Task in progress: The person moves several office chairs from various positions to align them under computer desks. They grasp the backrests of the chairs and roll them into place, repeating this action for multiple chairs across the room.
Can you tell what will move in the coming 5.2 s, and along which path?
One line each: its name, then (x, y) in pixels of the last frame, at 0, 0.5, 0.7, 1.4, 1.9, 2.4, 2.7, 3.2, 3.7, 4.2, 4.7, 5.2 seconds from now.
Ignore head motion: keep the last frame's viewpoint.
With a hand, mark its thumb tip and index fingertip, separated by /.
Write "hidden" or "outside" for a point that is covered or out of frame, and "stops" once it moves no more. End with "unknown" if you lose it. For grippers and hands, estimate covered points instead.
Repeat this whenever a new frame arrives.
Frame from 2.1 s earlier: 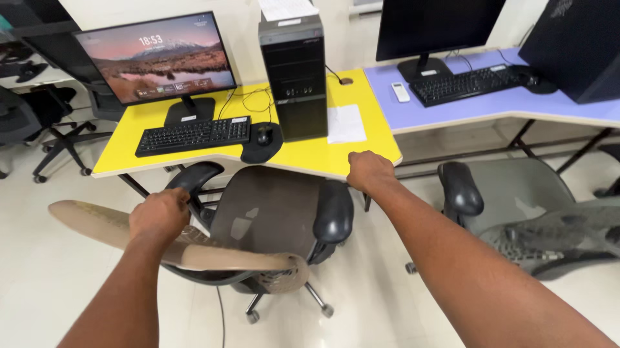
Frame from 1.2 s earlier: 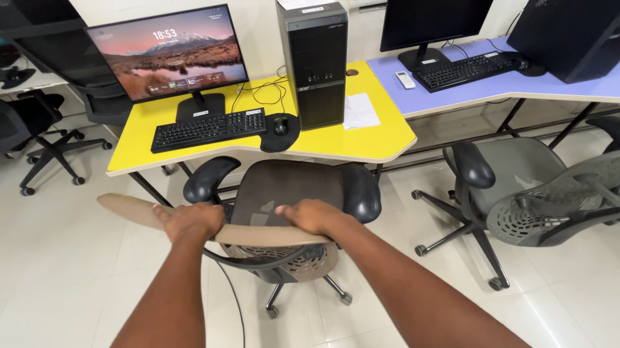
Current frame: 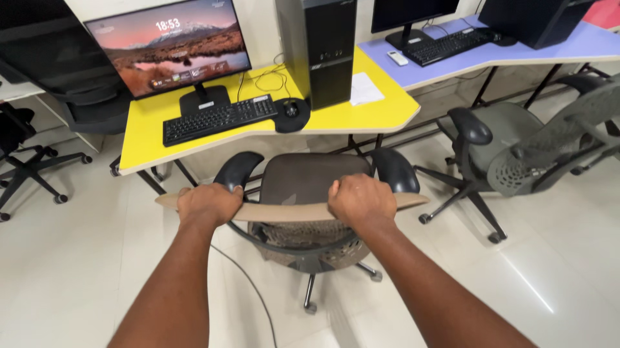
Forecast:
tan mesh-back office chair: (308, 215) (323, 217) (315, 217) (283, 231) (284, 234) (295, 225) (311, 227) (311, 237) (289, 234) (307, 238) (341, 216) (353, 200)
left hand: (238, 190)/(223, 207) (294, 209)/(274, 219) (270, 204)/(259, 215) (208, 234)/(199, 244) (203, 239)/(199, 250) (240, 228)/(229, 236) (289, 230)/(267, 245) (280, 244)/(260, 265) (228, 248)/(218, 263) (254, 245)/(248, 251) (322, 208)/(323, 203) (276, 158)/(280, 159)
right hand: (336, 184)/(344, 197) (398, 173)/(405, 179) (386, 172)/(394, 180) (323, 202)/(337, 210) (324, 197)/(337, 203) (344, 187)/(355, 192) (387, 178)/(393, 184) (380, 179)/(388, 187) (337, 195)/(345, 201) (367, 205)/(378, 209) (389, 189)/(404, 197) (321, 149)/(330, 146)

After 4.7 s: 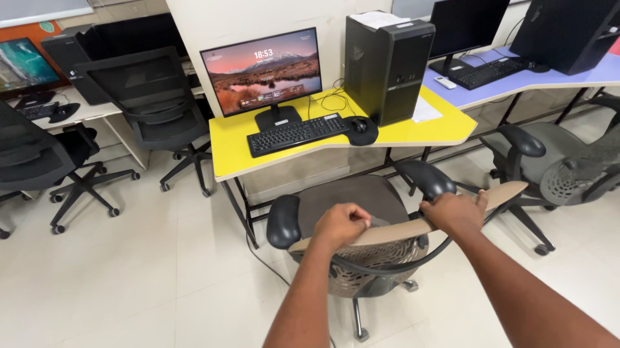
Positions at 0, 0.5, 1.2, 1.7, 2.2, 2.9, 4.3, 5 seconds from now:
tan mesh-back office chair: (366, 237) (377, 221) (377, 221) hidden hidden hidden hidden hidden
black mesh-back office chair: (155, 108) (155, 108) (155, 108) (155, 108) (155, 108) (155, 108) (195, 105) (168, 116)
left hand: (369, 222)/(367, 218) (322, 179)/(325, 180) (202, 133)/(203, 135) (159, 103)/(160, 105) (147, 97)/(150, 99) (138, 81)/(140, 83) (172, 98)/(169, 88) (132, 109)/(130, 101)
right hand: (425, 206)/(439, 214) (356, 171)/(364, 168) (251, 126)/(256, 130) (225, 97)/(230, 100) (210, 88)/(214, 92) (189, 76)/(192, 76) (206, 86)/(211, 75) (169, 103)/(181, 94)

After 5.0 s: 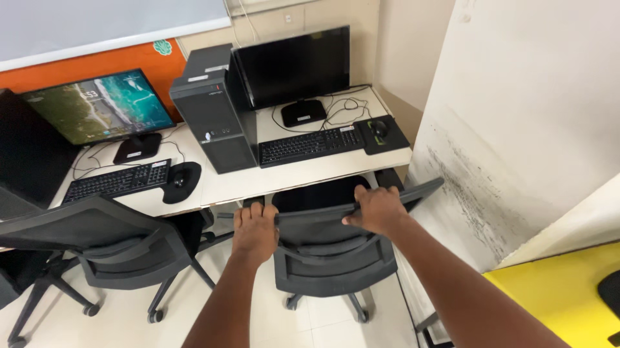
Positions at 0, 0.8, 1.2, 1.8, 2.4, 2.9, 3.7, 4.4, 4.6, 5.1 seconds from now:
black mesh-back office chair: (334, 242) (335, 250) (348, 246) (375, 236) (373, 238) (431, 196) stops
black mesh-back office chair: (121, 249) (121, 249) (121, 249) (121, 249) (121, 249) (121, 249) (121, 249) (241, 178) (240, 180) (236, 174)
left hand: (276, 229)/(273, 212) (263, 246)/(267, 221) (284, 241)/(292, 216) (347, 242)/(358, 205) (345, 251)/(357, 209) (338, 199)/(349, 196) (197, 183)/(207, 178) (204, 172)/(204, 149) (203, 179)/(204, 154) (206, 170)/(214, 157)
right hand: (344, 224)/(360, 202) (336, 234)/(356, 216) (370, 232)/(382, 207) (440, 211)/(455, 182) (446, 210)/(453, 188) (396, 185)/(397, 181) (290, 163)/(286, 156) (267, 167)/(256, 141) (258, 169)/(256, 145) (257, 164)/(264, 146)

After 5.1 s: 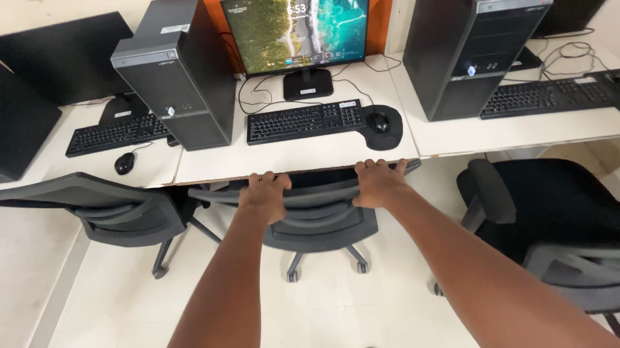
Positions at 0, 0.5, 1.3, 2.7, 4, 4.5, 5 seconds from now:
black mesh-back office chair: (318, 211) (312, 218) (317, 231) (309, 242) (357, 162) stops
left hand: (279, 212)/(288, 187) (284, 216)/(304, 201) (274, 236)/(299, 219) (249, 254)/(270, 240) (229, 221)/(234, 197) (180, 211)/(186, 194) (176, 171)/(179, 155)
right hand: (357, 203)/(363, 169) (375, 207)/(375, 194) (390, 231)/(381, 225) (351, 246)/(335, 235) (298, 189)/(303, 174) (243, 160)/(253, 155) (239, 143)/(242, 138)

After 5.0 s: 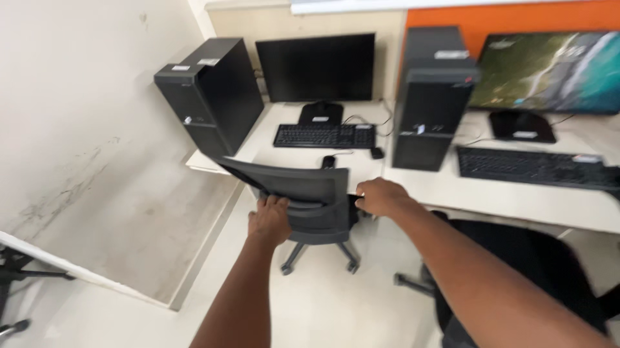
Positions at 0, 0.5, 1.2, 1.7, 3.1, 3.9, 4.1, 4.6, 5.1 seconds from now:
black mesh-back office chair: (312, 205) (334, 207) (328, 220) (303, 206) (319, 214) (333, 222) (332, 222) (325, 229) (319, 235)
left hand: (281, 221)/(286, 201) (288, 201)/(296, 171) (287, 219)/(302, 191) (264, 208)/(276, 186) (293, 224)/(301, 214) (320, 246)/(323, 233) (318, 245)/(322, 232) (302, 252)/(312, 237) (289, 259)/(304, 243)
right hand: (359, 205)/(360, 197) (376, 212)/(373, 178) (367, 224)/(375, 199) (335, 211)/(341, 199) (339, 228)/(356, 222) (364, 241)/(380, 235) (362, 243)/(378, 236) (351, 248)/(367, 242) (343, 255)/(361, 248)

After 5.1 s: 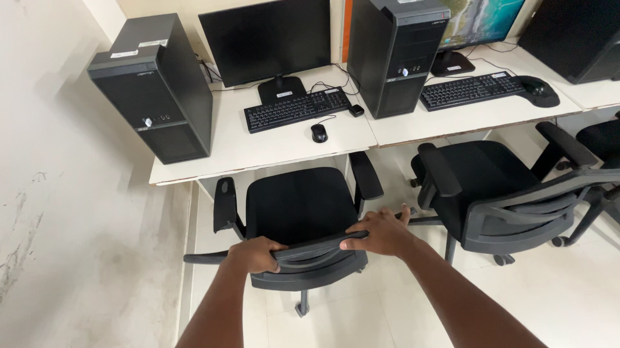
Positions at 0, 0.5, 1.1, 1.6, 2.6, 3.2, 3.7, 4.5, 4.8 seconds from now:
black mesh-back office chair: (303, 235) (333, 244) (351, 250) (421, 294) (421, 294) (421, 294) hidden hidden hidden
left hand: (276, 273)/(286, 250) (309, 259)/(304, 239) (330, 277)/(323, 239) outside/(331, 339) outside unknown
right hand: (340, 247)/(351, 235) (372, 247)/(375, 234) (397, 261)/(393, 218) (424, 309)/(412, 267) outside unknown

